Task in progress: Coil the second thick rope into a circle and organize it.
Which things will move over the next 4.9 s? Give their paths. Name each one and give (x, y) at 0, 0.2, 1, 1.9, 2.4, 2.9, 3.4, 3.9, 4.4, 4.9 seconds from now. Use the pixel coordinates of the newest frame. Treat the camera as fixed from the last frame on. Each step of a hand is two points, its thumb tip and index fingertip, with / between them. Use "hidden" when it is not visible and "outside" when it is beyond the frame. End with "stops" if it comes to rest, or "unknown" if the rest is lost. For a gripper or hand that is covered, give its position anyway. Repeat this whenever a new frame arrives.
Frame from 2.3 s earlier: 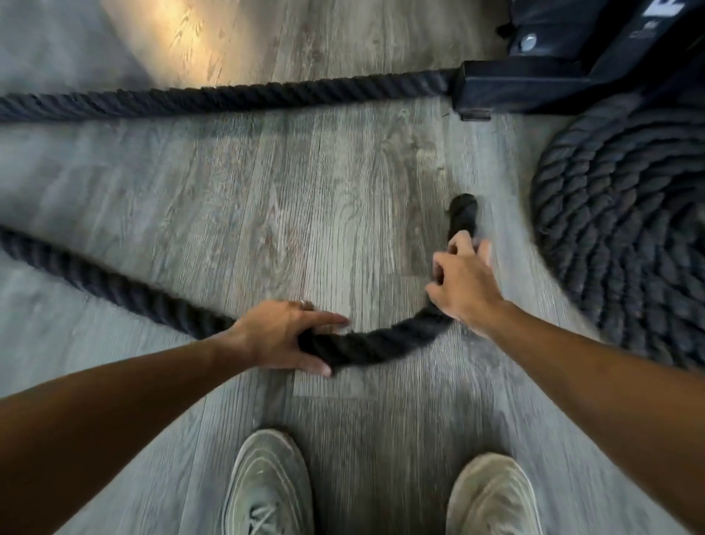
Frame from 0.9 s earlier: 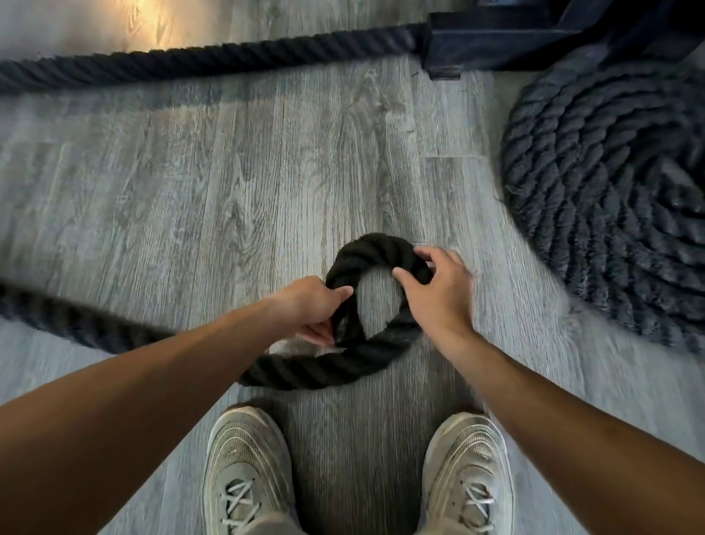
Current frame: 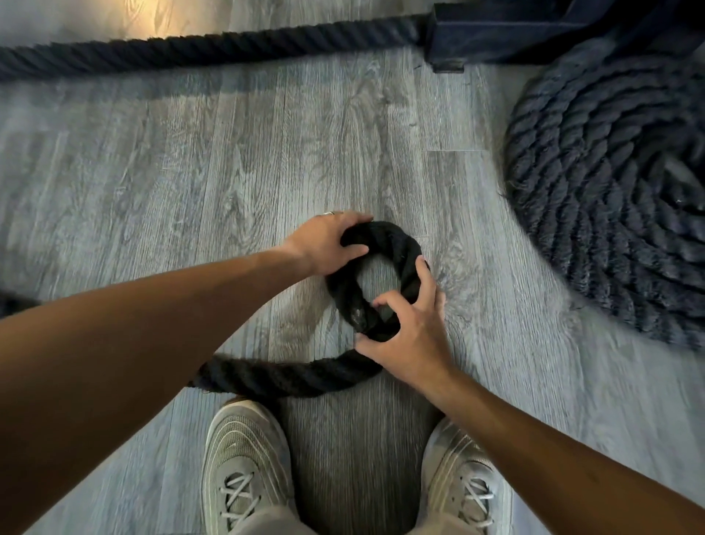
thick black battle rope: (363, 318) (362, 303) (343, 322) (355, 331) (347, 339) (350, 348) stops
left hand: (361, 243)/(362, 214) (329, 245)/(319, 231) (326, 265)/(295, 235) (322, 274)/(294, 266) (324, 280)/(298, 258) (344, 271)/(331, 209) (337, 280)/(288, 236) (350, 280)/(339, 218) (323, 287)/(276, 259) (340, 271)/(328, 214)
right hand: (361, 340)/(372, 311) (382, 318)/(380, 273) (357, 301)/(425, 275) (396, 227)/(398, 210) (359, 304)/(432, 260) (356, 295)/(372, 214) (373, 296)/(396, 232) (373, 302)/(444, 257) (373, 273)/(380, 205) (372, 317)/(445, 277)

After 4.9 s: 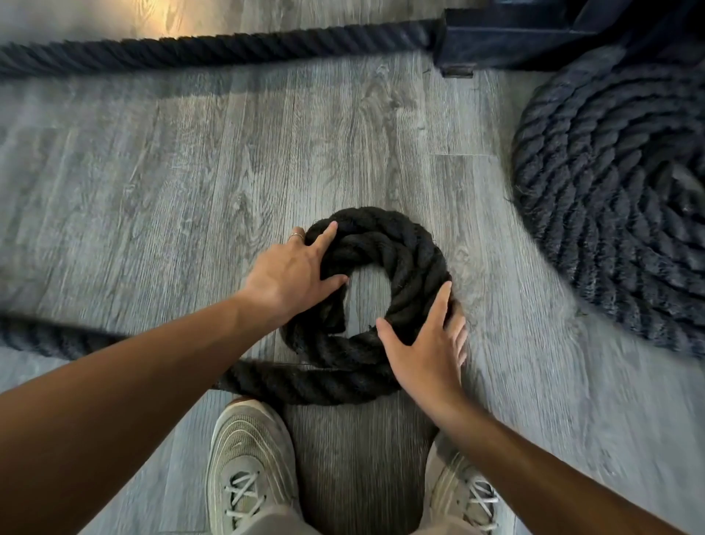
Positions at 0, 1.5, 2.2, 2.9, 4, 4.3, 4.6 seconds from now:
thick black battle rope: (355, 349) (352, 301) (344, 296) (344, 297) (339, 298) (335, 302) (336, 304)
left hand: (348, 273)/(336, 215) (301, 264)/(285, 230) (309, 273)/(313, 239) (289, 248)/(275, 218) (260, 247)/(243, 241) (277, 304)/(255, 320) (245, 239)/(232, 244)
right hand: (378, 319)/(452, 281) (390, 255)/(381, 214) (396, 270)/(410, 237) (385, 303)/(429, 271) (418, 277)/(433, 255) (413, 218)/(423, 207) (423, 279)/(447, 265)

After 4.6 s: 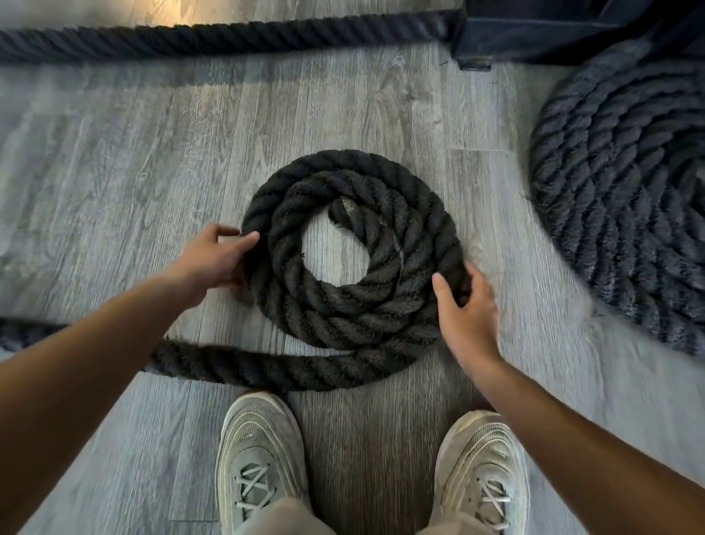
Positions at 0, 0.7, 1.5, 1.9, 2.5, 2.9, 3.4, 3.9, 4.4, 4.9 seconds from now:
thick black battle rope: (348, 298) (343, 307) (345, 304) (348, 308) (339, 303) (341, 307) (342, 302) (343, 286) (333, 266) (345, 270)
left hand: (258, 230)/(244, 235) (262, 294)/(251, 313) (252, 274)/(227, 261) (249, 233)/(235, 218) (239, 271)/(219, 259) (245, 242)/(224, 232) (242, 245)/(220, 228) (241, 215)/(222, 195) (232, 251)/(204, 233) (241, 219)/(221, 198)
right hand: (437, 275)/(461, 262) (422, 219)/(425, 195) (435, 207)/(445, 188) (441, 274)/(472, 251) (429, 217)/(440, 185) (432, 267)/(462, 241) (436, 240)/(453, 207) (438, 283)/(471, 257) (444, 238)/(461, 209) (442, 287)/(477, 271)

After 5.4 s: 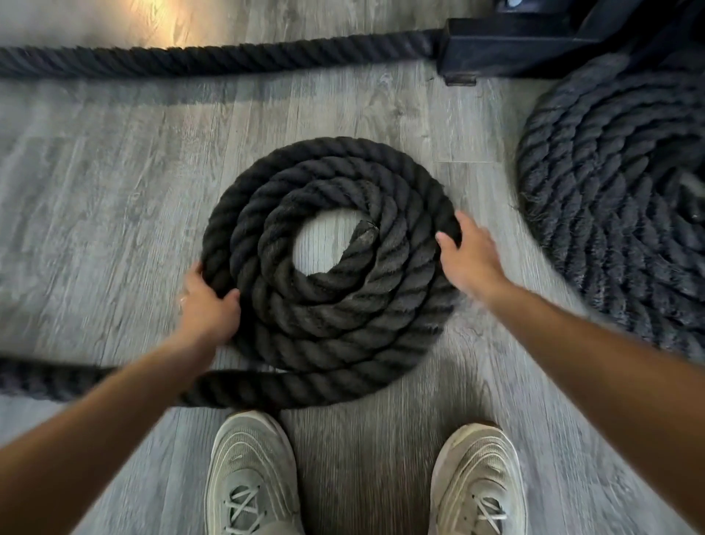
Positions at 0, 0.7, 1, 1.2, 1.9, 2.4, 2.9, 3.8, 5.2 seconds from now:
thick black battle rope: (339, 278) (343, 280) (341, 284) (337, 286) (336, 278) (343, 284) (336, 275) (341, 278) (330, 241)
left hand: (235, 290)/(201, 265) (226, 241)/(211, 211) (262, 308)/(217, 280) (271, 310)/(212, 276) (248, 292)/(213, 275) (228, 231)/(204, 214) (238, 286)/(204, 259) (232, 275)/(196, 242) (207, 241)/(167, 229)
right hand: (441, 230)/(458, 211) (422, 309)/(461, 292) (447, 213)/(459, 205) (447, 224)/(464, 213) (451, 237)/(469, 223) (433, 318)/(479, 298) (460, 243)/(474, 235) (455, 262)/(481, 240) (426, 289)/(470, 270)

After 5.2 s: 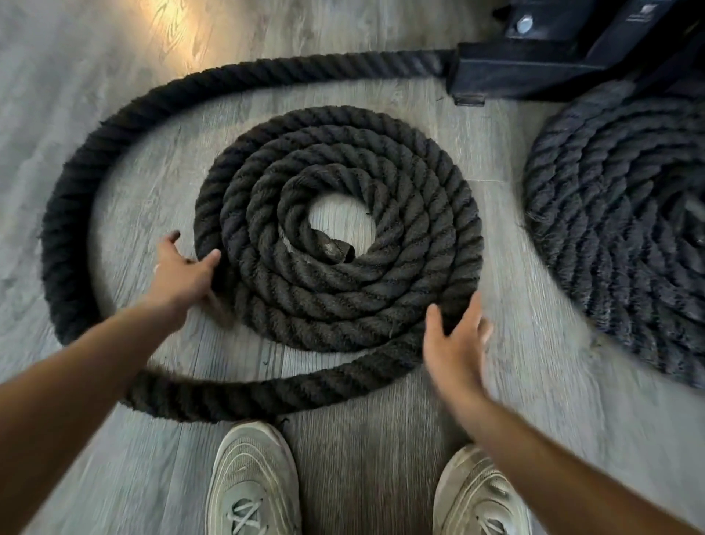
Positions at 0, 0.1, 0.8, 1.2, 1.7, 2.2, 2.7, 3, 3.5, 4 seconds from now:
thick black battle rope: (339, 254) (339, 252) (354, 236) (357, 236) (360, 228) (362, 224) (374, 219) (375, 218) (394, 217) (420, 206)
left hand: (218, 250)/(179, 237) (219, 245)/(189, 220) (258, 262)/(202, 261) (241, 248)/(195, 218) (280, 284)/(238, 249) (301, 297)/(292, 246) (284, 243)/(260, 221) (254, 241)/(241, 237) (290, 257)/(263, 236) (414, 220)/(388, 206)
right hand: (433, 305)/(477, 287) (415, 329)/(465, 312) (477, 255)/(503, 250) (427, 319)/(481, 309) (469, 272)/(510, 261) (447, 296)/(494, 277) (461, 277)/(511, 281) (461, 282)/(513, 279) (501, 266)/(549, 254) (500, 270)/(534, 275)

